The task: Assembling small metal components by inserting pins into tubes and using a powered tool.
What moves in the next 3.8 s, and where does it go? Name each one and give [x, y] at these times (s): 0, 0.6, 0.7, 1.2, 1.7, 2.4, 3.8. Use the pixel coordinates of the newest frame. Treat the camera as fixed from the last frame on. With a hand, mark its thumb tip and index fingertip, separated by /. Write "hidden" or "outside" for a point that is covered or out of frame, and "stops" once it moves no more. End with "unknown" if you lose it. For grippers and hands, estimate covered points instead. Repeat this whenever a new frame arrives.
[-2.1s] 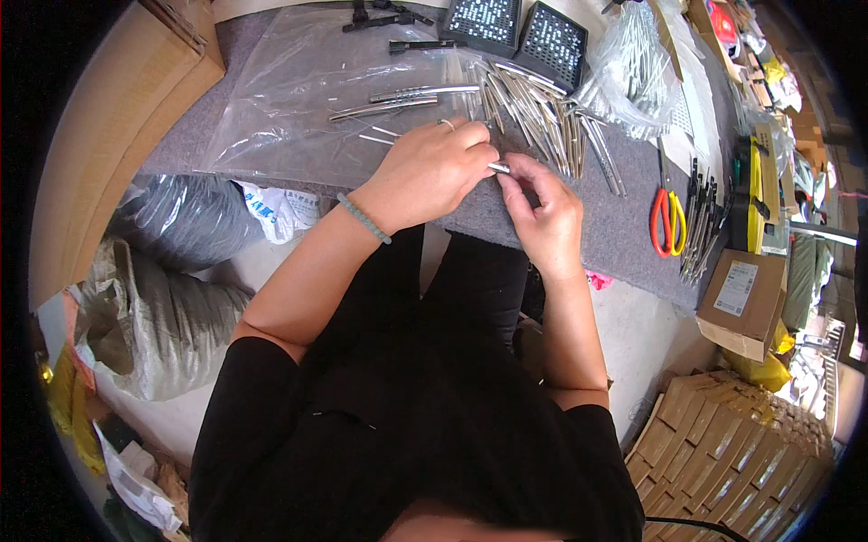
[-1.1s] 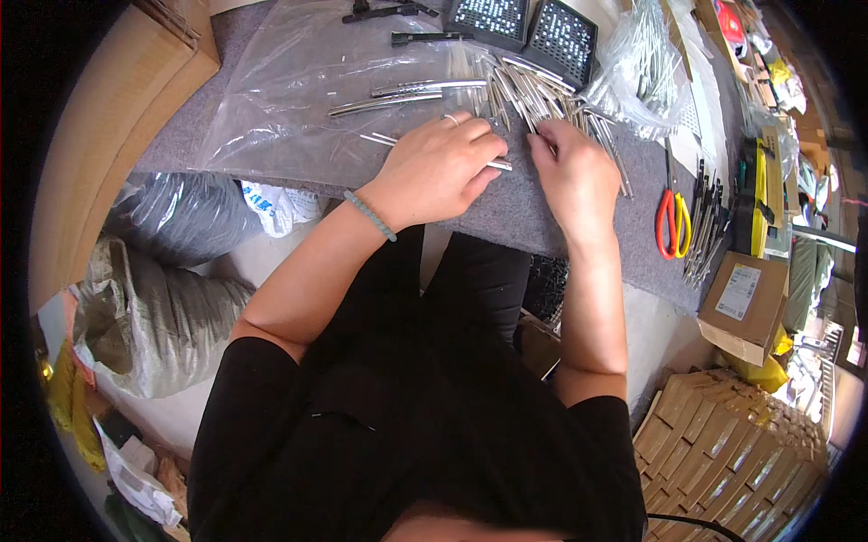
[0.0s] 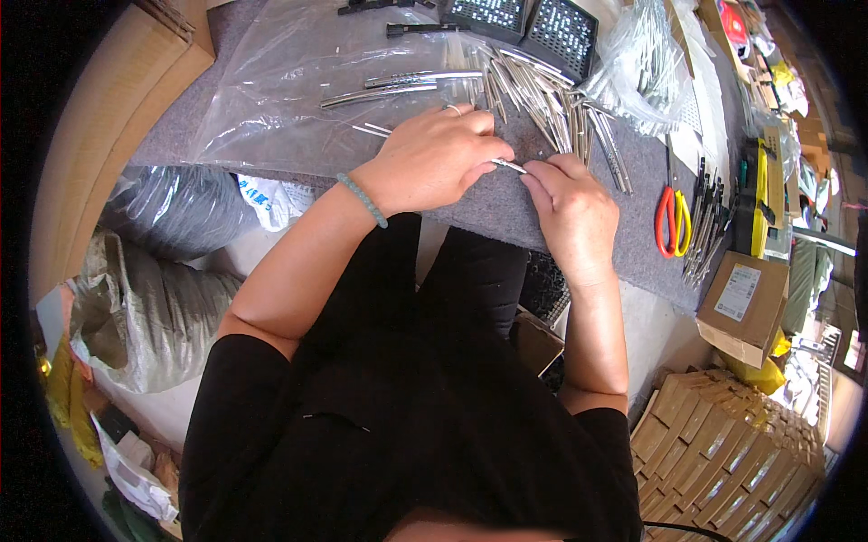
right hand: [529, 182]/[532, 171] [514, 176]/[520, 163] [512, 172]/[519, 154] [505, 174]/[513, 156] [514, 176]/[528, 149] unknown

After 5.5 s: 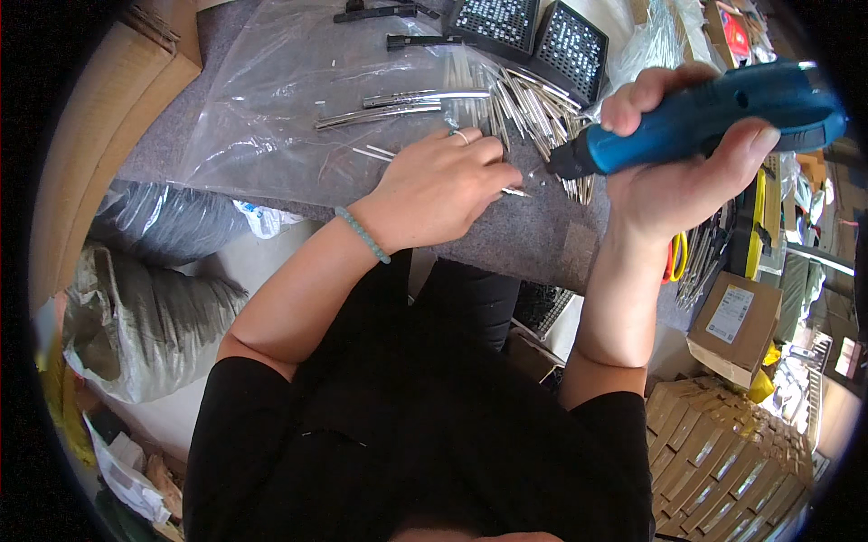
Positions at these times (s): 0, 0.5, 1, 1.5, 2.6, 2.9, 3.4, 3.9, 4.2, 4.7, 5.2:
blue electric screwdriver: [698, 119] [677, 139] [692, 153] [676, 142] [671, 142] [673, 139] [669, 140] [678, 133] [730, 115] [698, 26] [684, 26]
right hand: [764, 130]/[682, 75] [715, 172]/[633, 89] [765, 228]/[674, 95] [732, 178]/[631, 80] [698, 204]/[595, 83] [681, 207]/[584, 84] [671, 220]/[567, 92] [673, 214]/[579, 105] [768, 167]/[674, 72] [703, 10]/[685, 15] [685, 10]/[670, 17]

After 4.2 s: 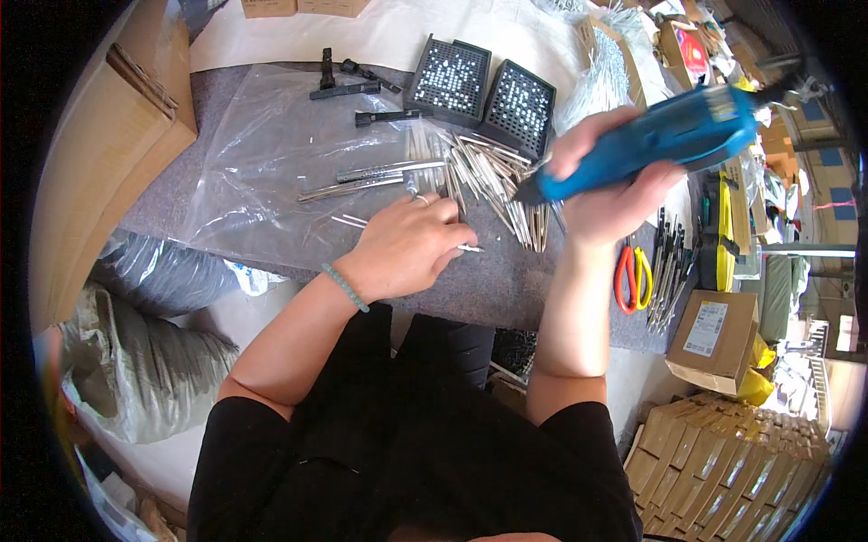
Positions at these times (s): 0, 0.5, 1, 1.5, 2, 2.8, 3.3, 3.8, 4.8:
blue electric screwdriver: [644, 142] [614, 54] [599, 59] [559, 157] [550, 158] [549, 160] [546, 156] [546, 154] [638, 44]
metal tube with thin rod: [427, 240] [424, 242] [422, 246] [427, 221] [426, 217] hidden hidden [428, 219] [424, 203]
black plastic clip: [387, 117] [387, 117] [387, 117] [387, 117] [387, 117] [387, 117] [387, 117] [387, 117] [366, 104]
left hand: [452, 253]/[465, 245] [453, 256]/[464, 248] [450, 258]/[459, 250] [448, 239]/[457, 221] [448, 231]/[456, 212] unknown
right hand: [682, 180]/[594, 115] [623, 43]/[611, 52] [608, 48]/[598, 57] [669, 156]/[584, 110] [615, 166]/[559, 117] [625, 179]/[548, 114] [603, 181]/[531, 111] [608, 184]/[527, 114] outside

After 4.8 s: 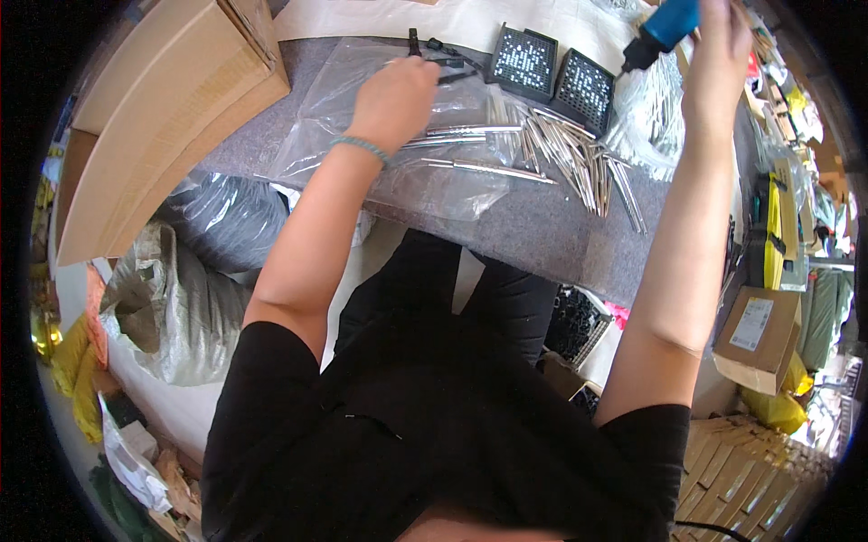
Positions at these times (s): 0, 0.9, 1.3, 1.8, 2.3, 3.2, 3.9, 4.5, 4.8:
blue electric screwdriver: [665, 27] [649, 3] [649, 3] [649, 3] [649, 3] [649, 3] [649, 3] hidden hidden
metal tube with thin rod: [496, 169] [492, 197] [499, 199] [489, 202] [514, 207] [505, 194] [509, 187] [503, 202] [498, 204]
black plastic clip: [448, 79] [365, 119] [355, 116] [421, 119] [381, 91] [415, 106] [463, 141] [481, 147] [478, 148]
left hand: [427, 90]/[425, 83] [367, 131]/[394, 113] [356, 133]/[385, 110] [417, 134]/[446, 120] [399, 112]/[415, 100] [419, 130]/[445, 111] [475, 165]/[487, 143] [480, 168]/[507, 164] unknown
right hand: outside [502, 234]/[501, 194] [510, 237]/[509, 194] [487, 198]/[489, 166] [465, 183]/[470, 172] [485, 188]/[484, 170] [499, 193]/[516, 153] [500, 206]/[493, 196] [496, 207]/[487, 205]

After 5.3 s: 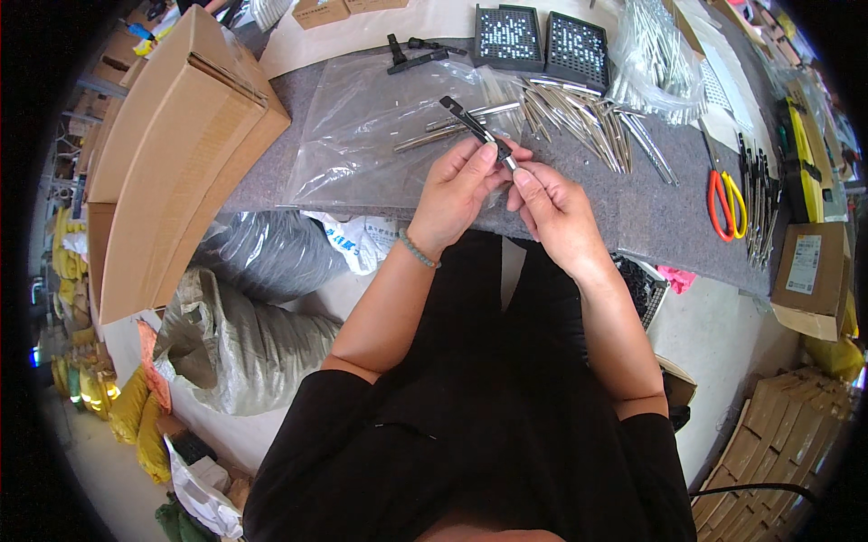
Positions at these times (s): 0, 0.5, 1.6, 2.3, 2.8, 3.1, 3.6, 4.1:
metal tube with thin rod: [522, 180] [521, 178] [517, 178] [518, 183] [520, 181] [517, 184] [525, 185] [506, 194]
black plastic clip: [476, 127] [476, 127] [472, 128] [464, 128] [459, 131] [458, 129] [434, 126] [416, 135]
left hand: [487, 148]/[514, 145] [486, 147]/[513, 147] [482, 148]/[511, 149] [480, 152]/[508, 146] [478, 148]/[502, 136] [472, 152]/[500, 144] [447, 138]/[475, 128] [462, 162]/[473, 147]
right hand: [517, 175]/[506, 183] [518, 170]/[503, 165] [508, 175]/[499, 171] [503, 175]/[511, 169] [497, 172]/[512, 150] [508, 191]/[522, 184] [544, 217]/[550, 203] [535, 223]/[535, 221]

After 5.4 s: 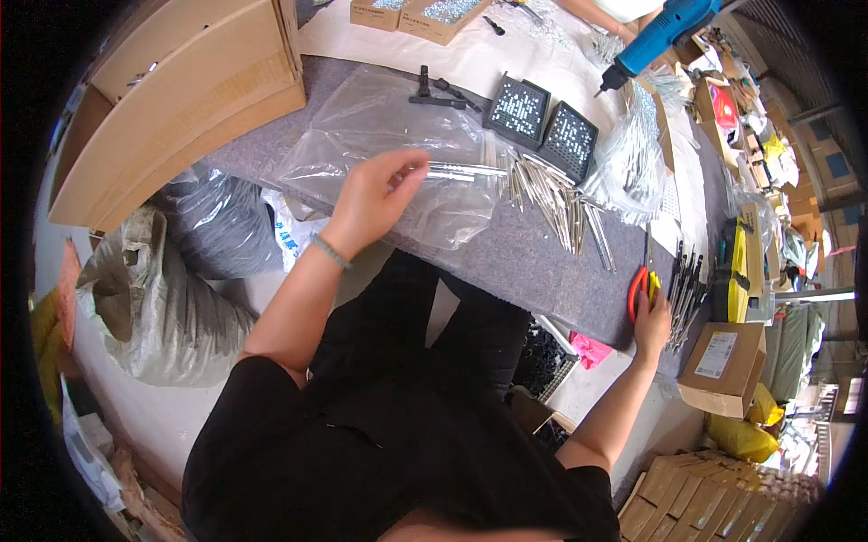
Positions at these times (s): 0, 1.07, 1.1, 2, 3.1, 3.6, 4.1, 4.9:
black plastic clip: [437, 102] [423, 177] [422, 176] hidden [412, 158] stops
perforated metal tube: [464, 168] [464, 168] [464, 168] [455, 153] [462, 207] [464, 204] [482, 221] [490, 193]
long thin metal spring: hidden [636, 166] [631, 170] [589, 206] [505, 207] [538, 224] [519, 241] hidden
left hand: [419, 176]/[424, 158] [424, 194]/[425, 183] [425, 193]/[423, 181] [470, 168]/[468, 165] [495, 194]/[509, 198] [486, 213]/[503, 194] [488, 231]/[513, 209] [497, 195]/[505, 192]
right hand: [643, 293]/[658, 288] [623, 181]/[629, 179] [615, 182]/[623, 179] [601, 208]/[585, 209] [518, 234]/[518, 227] [557, 261]/[563, 249] [529, 256]/[534, 246] [500, 234]/[517, 198]

